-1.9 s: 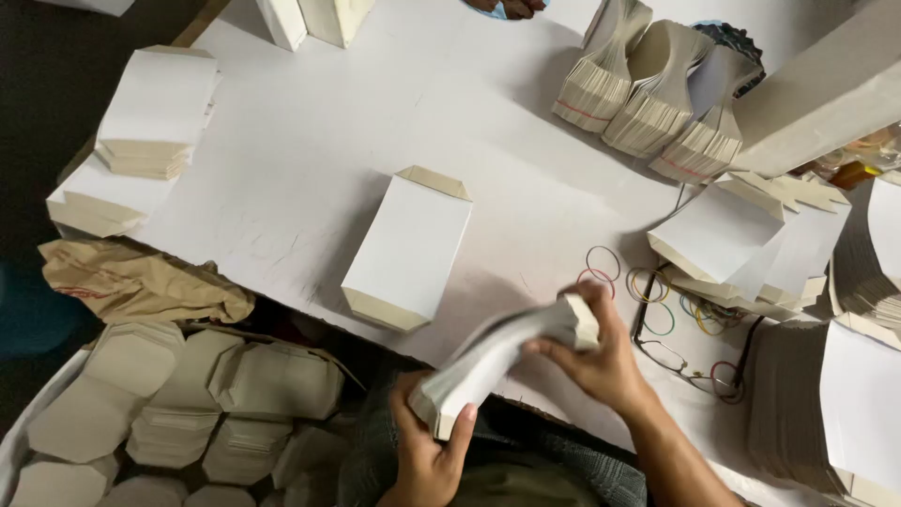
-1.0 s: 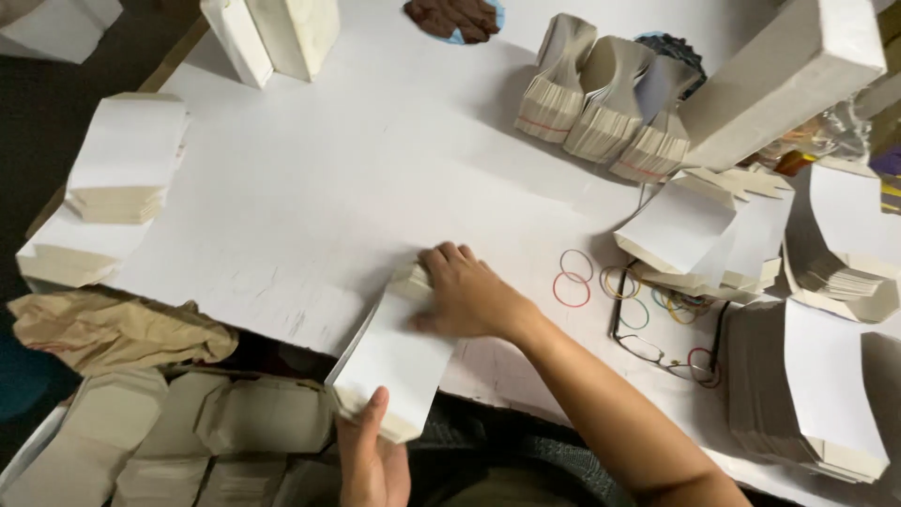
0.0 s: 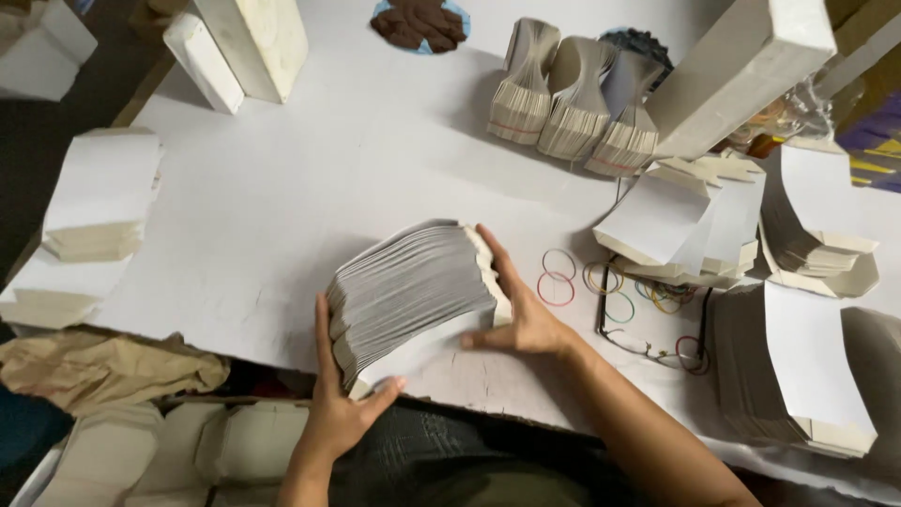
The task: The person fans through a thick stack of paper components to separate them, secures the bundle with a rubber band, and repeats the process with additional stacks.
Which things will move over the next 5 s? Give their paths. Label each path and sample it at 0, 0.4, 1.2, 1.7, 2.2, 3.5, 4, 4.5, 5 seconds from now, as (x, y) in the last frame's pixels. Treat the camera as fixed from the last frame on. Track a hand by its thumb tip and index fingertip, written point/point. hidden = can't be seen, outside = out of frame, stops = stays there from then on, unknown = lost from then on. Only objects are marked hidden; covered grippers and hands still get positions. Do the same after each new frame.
thick stack of folded paper pieces: (412, 299) (411, 309) (411, 311) (409, 300) (421, 322) (418, 323) (418, 315) (403, 323) (410, 319)
left hand: (401, 378)/(317, 298) (390, 375)/(311, 301) (394, 377)/(309, 286) (401, 375)/(305, 286) (398, 369)/(351, 290) (398, 354)/(331, 286) (396, 343)/(354, 305) (407, 342)/(366, 302) (377, 332)/(365, 301)
right hand: (463, 349)/(483, 226) (466, 362)/(469, 240) (470, 363)/(485, 225) (472, 371)/(474, 229) (477, 358)/(462, 243) (468, 354)/(456, 239) (462, 363)/(476, 231) (425, 329)/(439, 294) (427, 329)/(446, 298)

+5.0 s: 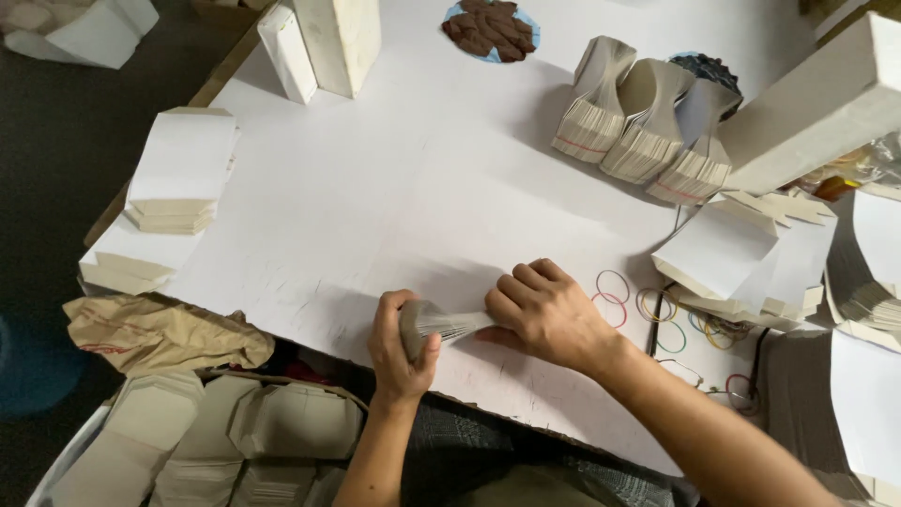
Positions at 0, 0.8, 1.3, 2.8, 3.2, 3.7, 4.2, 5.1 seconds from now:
thick stack of folded paper pieces: (465, 325) (478, 328) (486, 323) (585, 331) (649, 342) (649, 344) (660, 340) (660, 338)
left hand: (435, 335)/(418, 301) (452, 349)/(410, 299) (466, 353)/(425, 317) (569, 391)/(547, 293) (618, 387)/(595, 297) (622, 388)/(595, 283) (613, 367)/(594, 358) (649, 411)/(570, 373)
right hand: (480, 337)/(504, 309) (576, 354)/(548, 259) (603, 300)/(541, 264) (587, 219)/(555, 252) (590, 282)/(561, 248) (577, 275)/(559, 251) (588, 285)/(573, 242) (579, 314)/(562, 277)

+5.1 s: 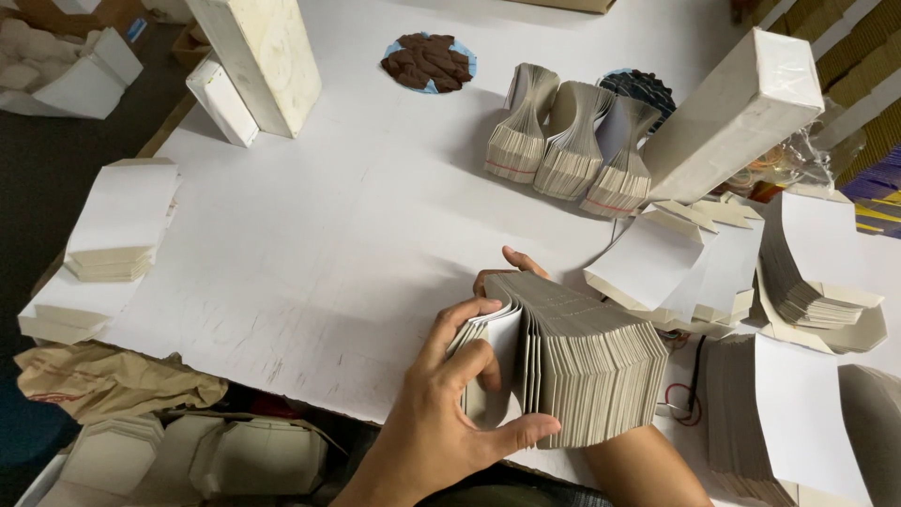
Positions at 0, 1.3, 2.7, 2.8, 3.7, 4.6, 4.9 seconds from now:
thick stack of folded paper pieces: (570, 359) (558, 363) (565, 368) (561, 367) (560, 368) (561, 368) (551, 368)
left hand: (555, 434)/(488, 400) (562, 446)/(505, 385) (521, 416)/(505, 407) (573, 462)/(505, 412) (564, 453)/(493, 417) (517, 426)/(514, 415) (569, 459)/(498, 417)
right hand: (495, 340)/(479, 304) (526, 313)/(499, 265) (542, 275)/(497, 267) (539, 293)/(498, 263) (508, 314)/(491, 274) (515, 257)/(484, 304) (509, 246)/(480, 297)

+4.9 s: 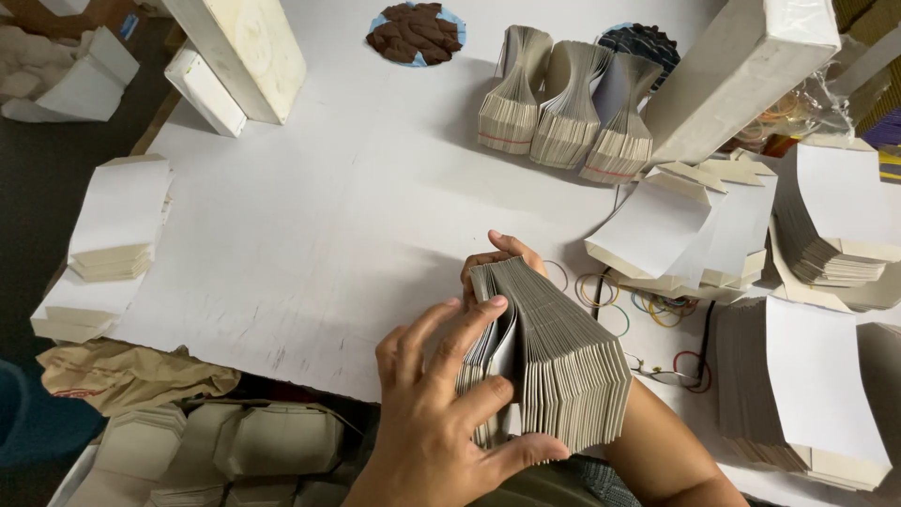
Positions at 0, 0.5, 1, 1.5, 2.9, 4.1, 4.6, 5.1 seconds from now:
thick stack of folded paper pieces: (545, 355) (544, 354) (543, 354) (542, 355) (531, 355) stops
left hand: (560, 449)/(490, 408) (558, 458)/(490, 403) (556, 451)/(488, 397) (554, 448)/(482, 403) (554, 442)/(497, 400) (549, 432)/(493, 400) (539, 429)/(491, 403) (538, 427)/(491, 404)

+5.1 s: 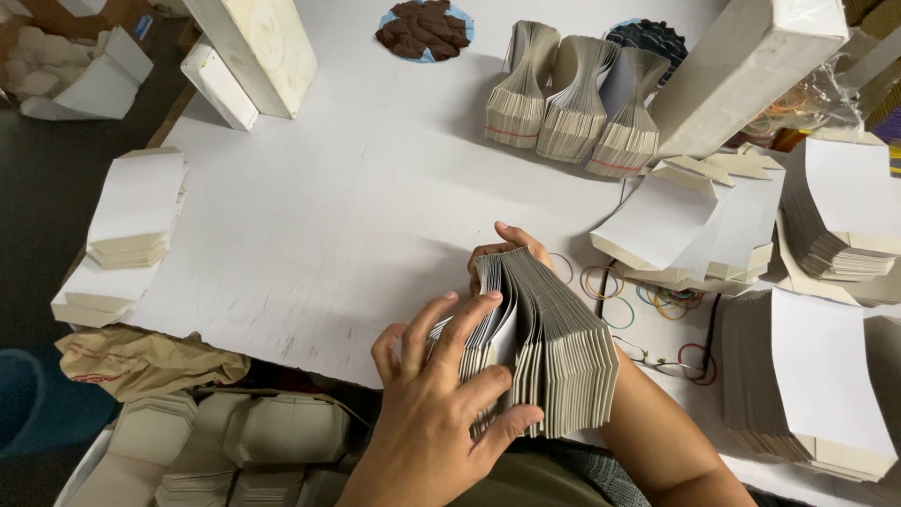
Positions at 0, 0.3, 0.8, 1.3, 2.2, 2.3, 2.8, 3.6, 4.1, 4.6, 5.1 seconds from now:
thick stack of folded paper pieces: (532, 342) (529, 341) (523, 340) (525, 341) (520, 339) (518, 339) (519, 337) (523, 334) (507, 333) stops
left hand: (540, 419)/(494, 396) (501, 405)/(511, 374) (552, 426)/(498, 391) (548, 422)/(495, 396) (560, 425)/(506, 383) (562, 427)/(504, 385) (552, 425)/(497, 384) (547, 413)/(494, 380) (554, 417)/(509, 381) (548, 414)/(499, 384) (553, 416)/(499, 387)

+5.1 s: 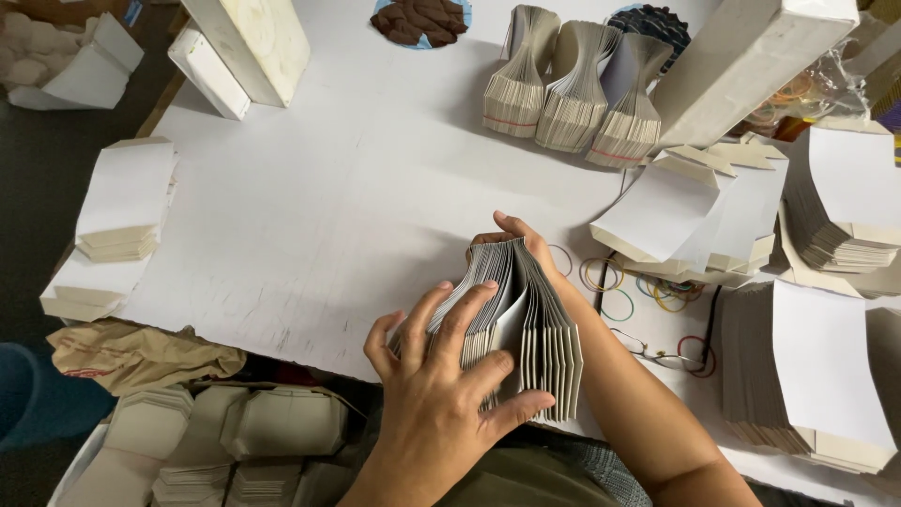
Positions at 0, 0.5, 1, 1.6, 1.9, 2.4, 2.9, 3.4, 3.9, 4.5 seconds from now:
thick stack of folded paper pieces: (504, 324) (501, 324) (497, 324) (486, 318) (431, 309) (435, 302) (436, 310) (448, 299) (443, 307) (456, 327)
single white folded paper piece: (852, 177) (852, 177) (852, 177) (852, 177) (852, 177) (852, 177) (855, 186) (798, 189) (475, 335) (468, 348)
left hand: (551, 406)/(496, 378) (514, 391)/(526, 363) (556, 405)/(503, 383) (554, 429)/(482, 373) (436, 361)/(320, 301) (413, 338)/(363, 304) (412, 338)/(361, 305) (429, 338)/(367, 291) (419, 390)/(364, 296) (432, 377)/(395, 296)
right hand: (497, 215)/(476, 252) (497, 214)/(474, 255) (496, 214)/(475, 246) (504, 209)/(482, 247) (529, 210)/(488, 238) (524, 267)/(526, 214) (862, 264)/(861, 226) (743, 269)/(759, 236) (433, 393)/(445, 372) (569, 314)/(553, 238)

